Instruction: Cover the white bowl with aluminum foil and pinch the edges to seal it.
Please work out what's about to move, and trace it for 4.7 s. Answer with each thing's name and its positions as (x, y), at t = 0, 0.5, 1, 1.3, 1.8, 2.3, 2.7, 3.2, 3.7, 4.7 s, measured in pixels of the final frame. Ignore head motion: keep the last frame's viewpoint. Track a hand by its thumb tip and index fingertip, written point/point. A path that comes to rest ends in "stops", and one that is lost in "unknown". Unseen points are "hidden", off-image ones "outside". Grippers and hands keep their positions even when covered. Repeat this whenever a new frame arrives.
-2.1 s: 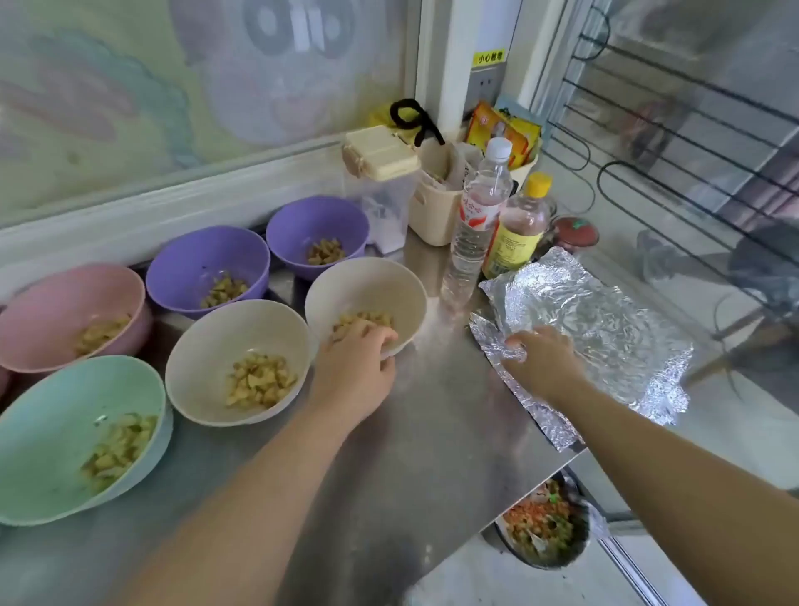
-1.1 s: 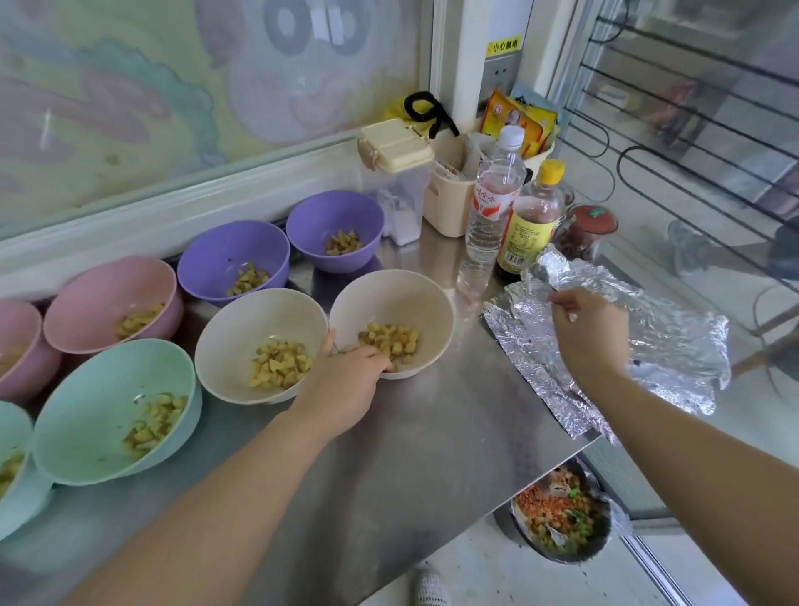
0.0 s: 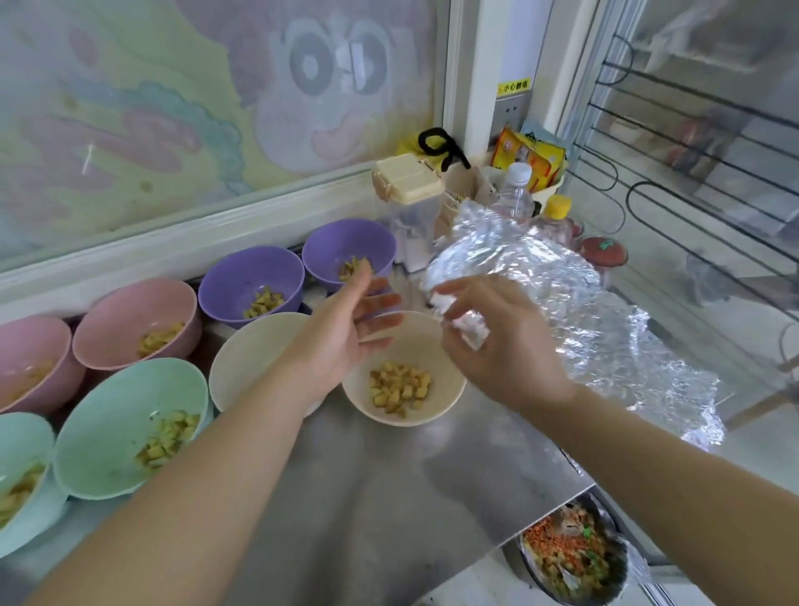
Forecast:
aluminum foil sheet: (531, 281) (416, 345) (399, 368) (406, 367) (413, 413) (321, 499) (277, 530) (266, 529) (261, 543) (258, 552)
left hand: (372, 269)/(395, 290) (336, 356)/(348, 360) (351, 356)/(345, 356) (352, 353)/(349, 350) (349, 403)/(349, 398) (233, 512)/(238, 507) (170, 542)/(156, 529) (263, 539)/(246, 471) (291, 593)/(252, 491) outside/(250, 477)
right hand: (450, 327)/(453, 321) (350, 422)/(359, 397) (447, 363)/(465, 311) (446, 358)/(475, 321) (453, 395)/(483, 360) (372, 465)/(395, 442) (321, 461)/(356, 430) (268, 530)/(272, 462) (255, 552)/(270, 469) (252, 540)/(260, 461)

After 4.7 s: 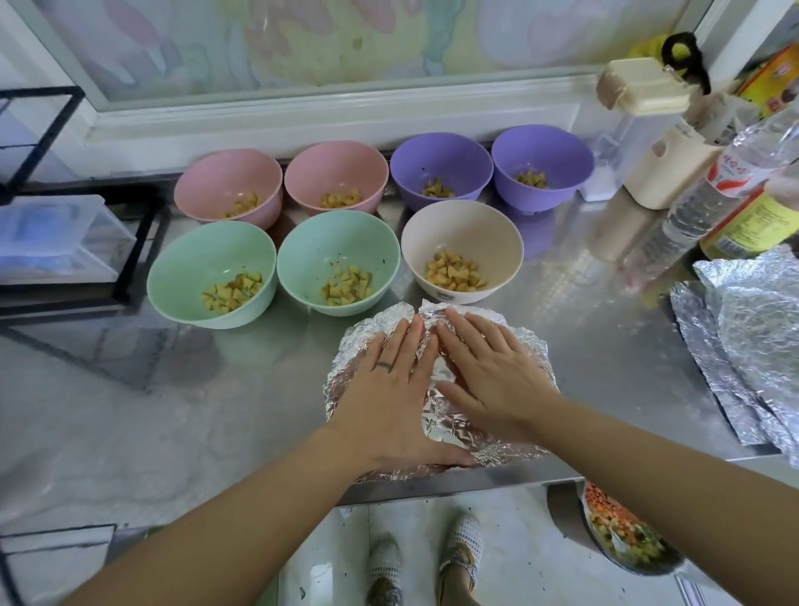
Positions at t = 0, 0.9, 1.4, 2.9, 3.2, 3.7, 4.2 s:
left hand: (475, 452)/(433, 330) (472, 435)/(432, 321) (476, 434)/(439, 322) (474, 430)/(441, 321) (473, 430)/(440, 322) (458, 449)/(434, 356) (456, 466)/(435, 357)
right hand: (437, 376)/(438, 321) (448, 354)/(442, 305) (461, 358)/(460, 315) (454, 462)/(448, 356) (458, 475)/(444, 362) (451, 449)/(441, 366) (451, 467)/(441, 361)

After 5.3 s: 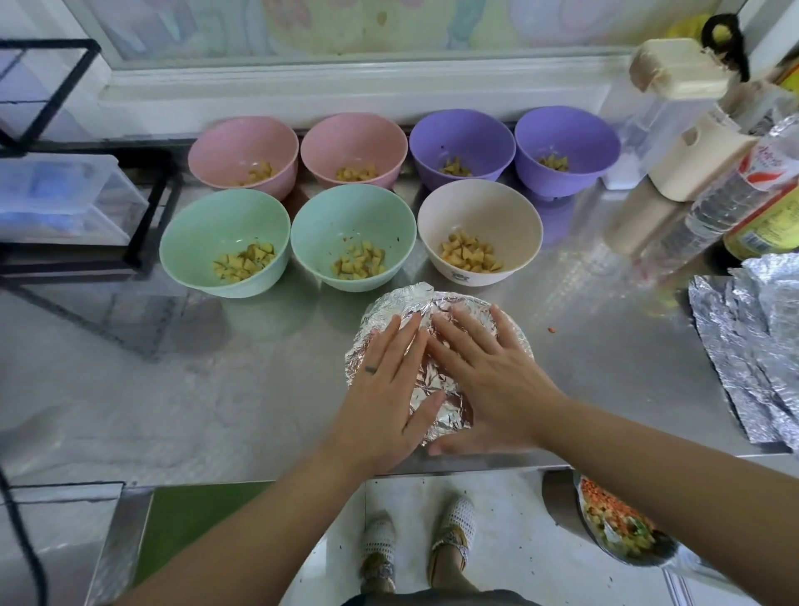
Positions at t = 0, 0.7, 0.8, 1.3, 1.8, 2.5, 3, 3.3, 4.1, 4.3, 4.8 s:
aluminum foil sheet: (437, 366) (447, 368) (447, 367) (446, 368) (448, 368) (459, 374) (458, 377) (460, 374) (456, 372) (445, 373) (448, 376)
left hand: (440, 387)/(422, 329) (407, 340)/(400, 302) (401, 338)/(398, 303) (420, 316)/(427, 288) (436, 298)/(452, 273) (429, 305)/(449, 292) (423, 307)/(443, 292) (418, 303)/(436, 286) (432, 317)/(441, 288) (484, 356)/(484, 315) (476, 355)/(457, 311)
right hand: (424, 447)/(426, 336) (424, 449)/(423, 339) (424, 449)/(423, 339) (424, 450)/(422, 338) (422, 446)/(420, 338) (447, 340)/(468, 284) (484, 303)/(464, 309) (509, 325)/(498, 306) (520, 318)/(514, 296) (510, 328)/(500, 307) (489, 314)/(466, 307)

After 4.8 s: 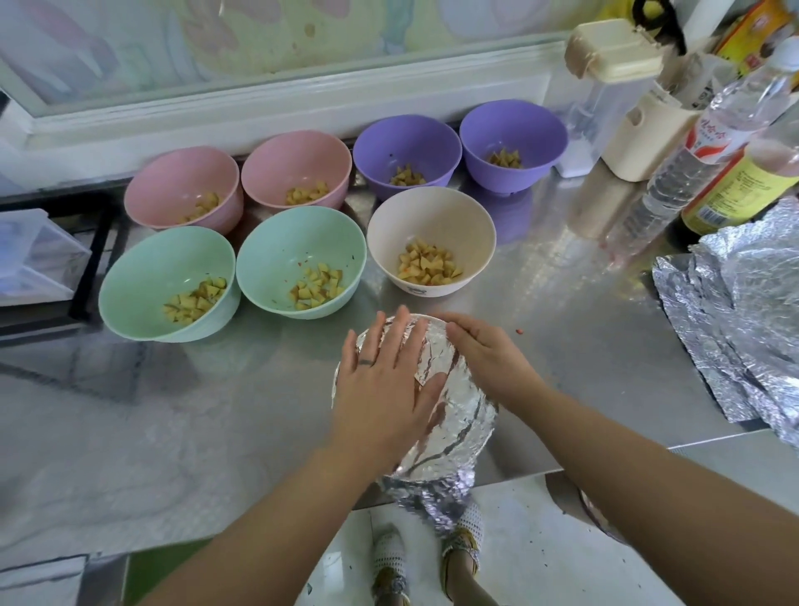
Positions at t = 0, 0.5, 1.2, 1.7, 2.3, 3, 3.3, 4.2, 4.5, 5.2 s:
white bowl with diced food: hidden hidden hidden hidden (418, 393) (413, 375) stops
aluminum foil sheet: (415, 397) (422, 399) (421, 398) (421, 395) (419, 389) (413, 369) stops
left hand: (439, 373)/(418, 327) (463, 416)/(431, 329) (453, 491)/(433, 382) (444, 475)/(427, 376) (417, 462)/(419, 455) (411, 438)/(413, 431) (410, 435)/(408, 428) (406, 432)/(400, 421) (423, 425)/(415, 420) (420, 433)/(410, 425)
right hand: (449, 328)/(425, 323) (470, 365)/(464, 328) (467, 464)/(446, 370) (464, 469)/(442, 380) (454, 452)/(465, 447) (445, 441)/(466, 433) (458, 422)/(468, 425) (450, 425)/(455, 419) (456, 435)/(475, 423) (448, 432)/(457, 435)

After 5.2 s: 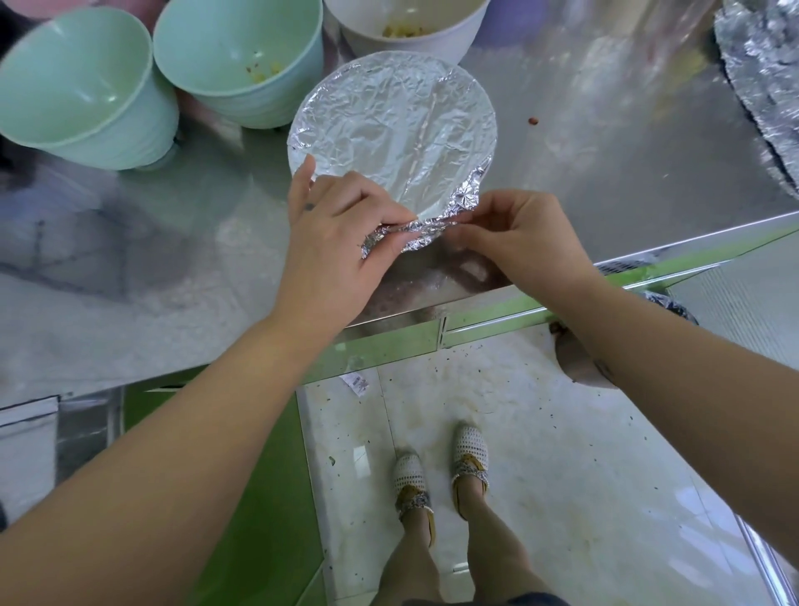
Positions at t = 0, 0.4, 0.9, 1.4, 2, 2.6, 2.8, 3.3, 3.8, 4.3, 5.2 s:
white bowl with diced food: (392, 147) (394, 150) (393, 151) (392, 150) (392, 150) (390, 143) (385, 140) (377, 138) (376, 146) stops
aluminum foil sheet: (392, 140) (394, 142) (393, 143) (392, 142) (392, 142) (390, 135) (385, 132) (377, 130) (376, 138) stops
left hand: (410, 226)/(397, 224) (409, 229)/(398, 226) (416, 233)/(405, 222) (424, 223)/(419, 221) (426, 220)/(420, 219) (420, 217)/(416, 214) (419, 217)/(411, 212) (411, 216)/(404, 212) (410, 225)/(394, 214) (404, 219)/(401, 215) (390, 244)/(376, 210)
right hand: (445, 232)/(456, 231) (457, 218)/(478, 170) (452, 214)/(470, 195) (459, 219)/(457, 215) (457, 206)/(465, 206) (436, 223)/(453, 219) (440, 210)/(449, 216) (423, 220)/(471, 211) (437, 199)/(429, 189) (440, 206)/(443, 210) (444, 204)/(444, 200)

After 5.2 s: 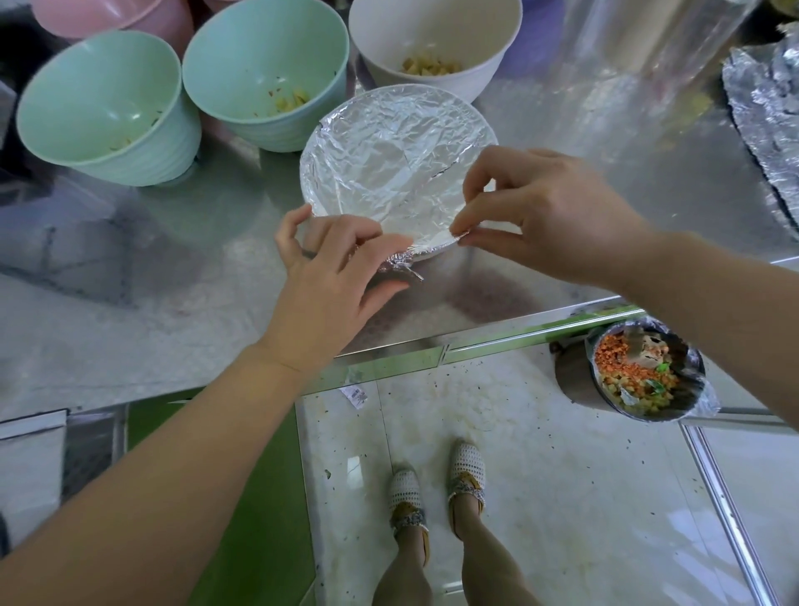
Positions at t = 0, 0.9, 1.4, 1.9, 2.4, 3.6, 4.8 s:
left hand: (406, 271)/(394, 240) (406, 242)/(382, 226) (432, 257)/(399, 222) (412, 239)/(409, 244) (395, 240)/(398, 242) (444, 228)/(434, 234) (431, 234)/(424, 239)
right hand: (461, 237)/(461, 232) (440, 232)/(440, 233) (430, 245)/(428, 239) (448, 236)/(450, 235) (459, 228)/(460, 229) (468, 231)/(468, 223) (460, 238)/(456, 223)

